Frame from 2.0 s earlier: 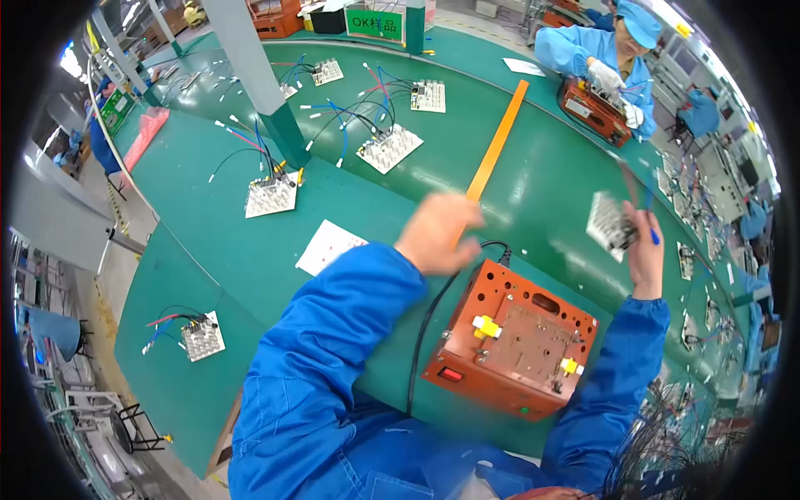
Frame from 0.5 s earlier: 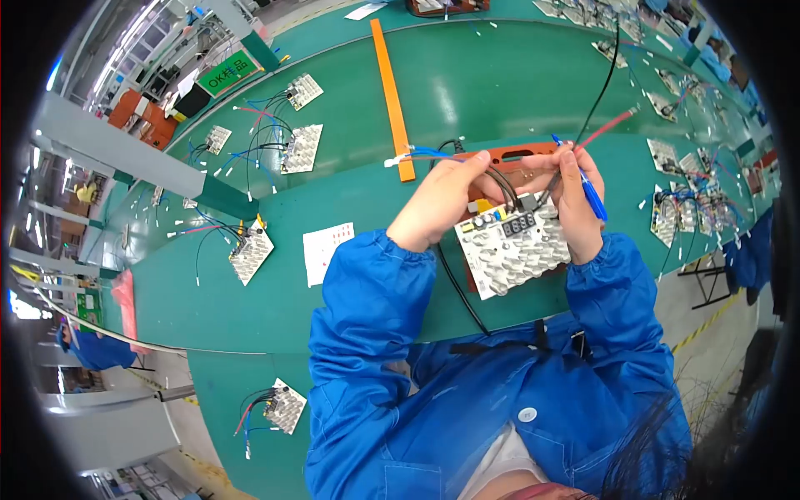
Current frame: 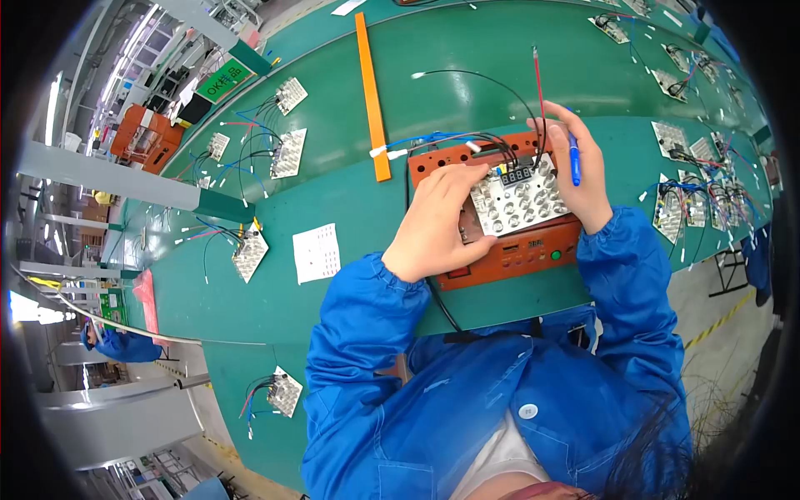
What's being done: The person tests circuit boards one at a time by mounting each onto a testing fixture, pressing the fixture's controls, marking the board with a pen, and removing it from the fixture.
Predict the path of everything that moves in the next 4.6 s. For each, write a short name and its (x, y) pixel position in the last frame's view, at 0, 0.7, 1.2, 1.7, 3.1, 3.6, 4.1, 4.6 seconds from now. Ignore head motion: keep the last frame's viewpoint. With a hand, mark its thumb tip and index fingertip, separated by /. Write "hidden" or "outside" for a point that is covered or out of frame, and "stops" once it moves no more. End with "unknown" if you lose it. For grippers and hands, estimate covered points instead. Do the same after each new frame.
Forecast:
blue pen: (574, 157) (580, 203) (581, 209) (577, 198) (596, 211) (598, 227) (567, 209) (585, 207)
white circuit board with wires: (519, 197) (505, 192) stops
left hand: (486, 238)/(483, 169) (465, 235)/(454, 171) (465, 231)/(456, 176) (463, 253)/(468, 214) (458, 253)/(425, 200) (473, 245)/(425, 195) (509, 226)/(465, 179) (498, 234)/(458, 190)
right hand: (553, 129)/(543, 111) (559, 216)/(559, 198) (558, 217)/(558, 201) (571, 224)/(556, 200) (581, 197)/(575, 175) (580, 206)/(585, 174) (544, 206)/(543, 165) (562, 204)/(566, 169)

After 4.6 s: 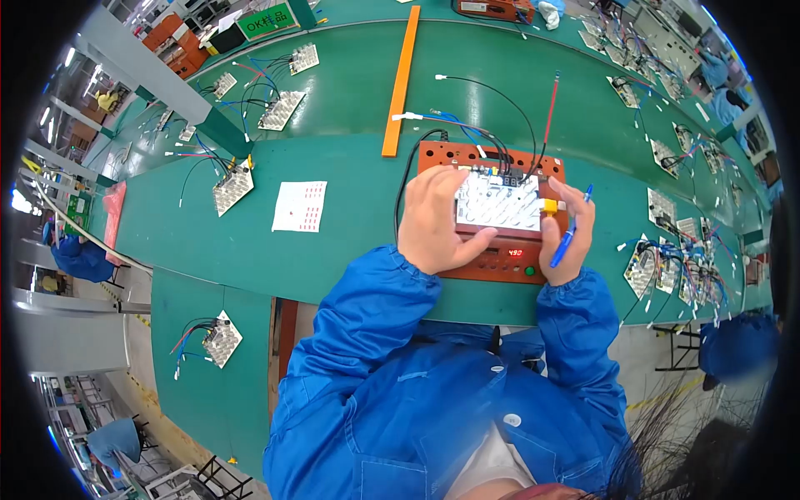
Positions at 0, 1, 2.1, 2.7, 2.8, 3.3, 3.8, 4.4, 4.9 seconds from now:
blue pen: (570, 229) (597, 284) (532, 390) (531, 385) (529, 382) (528, 373) (528, 370) (525, 360) (528, 359)
left hand: (484, 229)/(463, 175) (378, 253)/(361, 272) (359, 403)/(354, 378) (388, 413)/(403, 388) (393, 408)/(410, 383) (397, 386)/(417, 372) (396, 384)/(414, 370) (383, 389)/(392, 372) (438, 375)/(437, 371)
right hand: (549, 220)/(562, 191) (588, 264)/(585, 256) (522, 393)/(532, 380) (520, 382)/(537, 366) (521, 379)/(531, 362) (522, 368)/(526, 360) (523, 361)/(523, 356) (520, 348)/(516, 344) (524, 346)/(519, 344)

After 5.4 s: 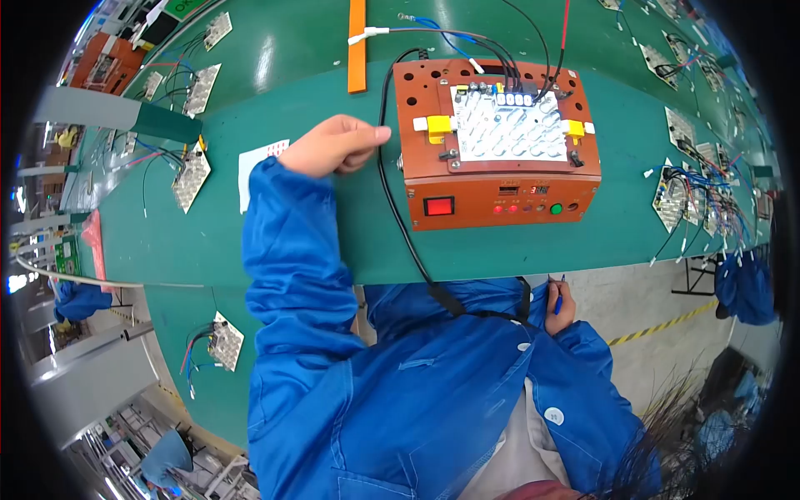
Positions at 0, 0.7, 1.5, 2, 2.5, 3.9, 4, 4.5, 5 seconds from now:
blue pen: (559, 300) (558, 299) (643, 281) (618, 256) (608, 258) (652, 208) (637, 180) (584, 150) (600, 140)
right hand: (554, 286)/(549, 284) (551, 288)/(550, 283) (639, 263)/(613, 284) (630, 241)/(593, 236) (622, 242)/(580, 232) (660, 201)/(624, 164) (627, 166)/(614, 141) (535, 167)/(552, 118) (552, 155)/(570, 101)

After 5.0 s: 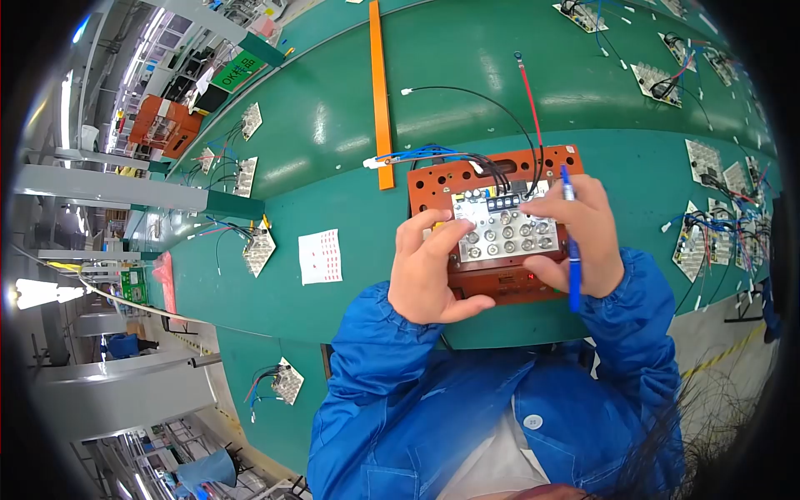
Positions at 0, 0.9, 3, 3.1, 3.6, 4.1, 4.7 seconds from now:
blue pen: (571, 240) (594, 300) (596, 294) (596, 294) (509, 225) (493, 216) (614, 191)
left hand: (492, 296)/(458, 222) (533, 291)/(529, 208) unknown
right hand: (527, 258)/(538, 210) (558, 304)/(597, 244) (567, 291)/(609, 240) (565, 290)/(606, 241) (472, 223)/(479, 232) (453, 213)/(479, 223) (600, 152)/(606, 187)

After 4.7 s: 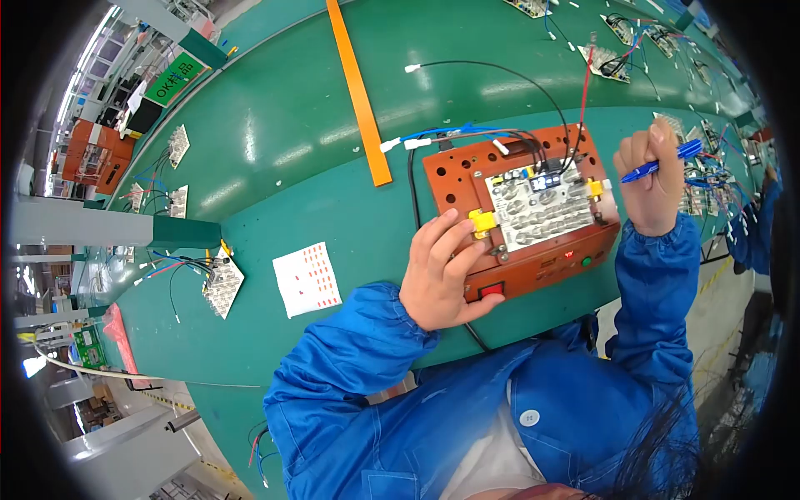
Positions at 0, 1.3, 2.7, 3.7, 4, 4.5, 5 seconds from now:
blue pen: (660, 161) (631, 152) (632, 172) (600, 160) (619, 191) (618, 210) (618, 210)
white circuit board with wires: (540, 204) (285, 133) (270, 139) stops
white circuit board with wires: (606, 62) (606, 62) (554, 220) (532, 196) (538, 199) stops
left hand: (496, 291)/(485, 244) (329, 173)/(287, 162) (593, 252)/(589, 143) (471, 233)/(454, 165) (509, 252)/(504, 222) (510, 258)/(510, 237) (509, 267)/(509, 234)
right hand: (646, 129)/(651, 159) (618, 127)/(617, 121) (605, 159)/(588, 159) (570, 143)/(560, 153) (593, 202)/(589, 165) (600, 225)/(601, 205) (608, 232)/(601, 210)

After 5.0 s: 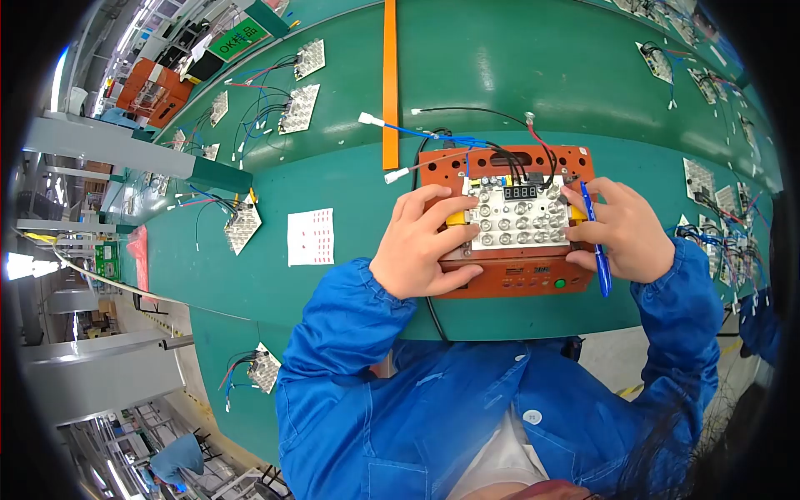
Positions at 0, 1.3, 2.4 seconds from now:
blue pen: (595, 239) (600, 270) (605, 277)
left hand: (469, 264)/(472, 233) (454, 267)/(419, 210) (454, 276)/(435, 241)
right hand: (581, 258)/(576, 234) (582, 259)/(595, 227) (585, 262)/(603, 231)

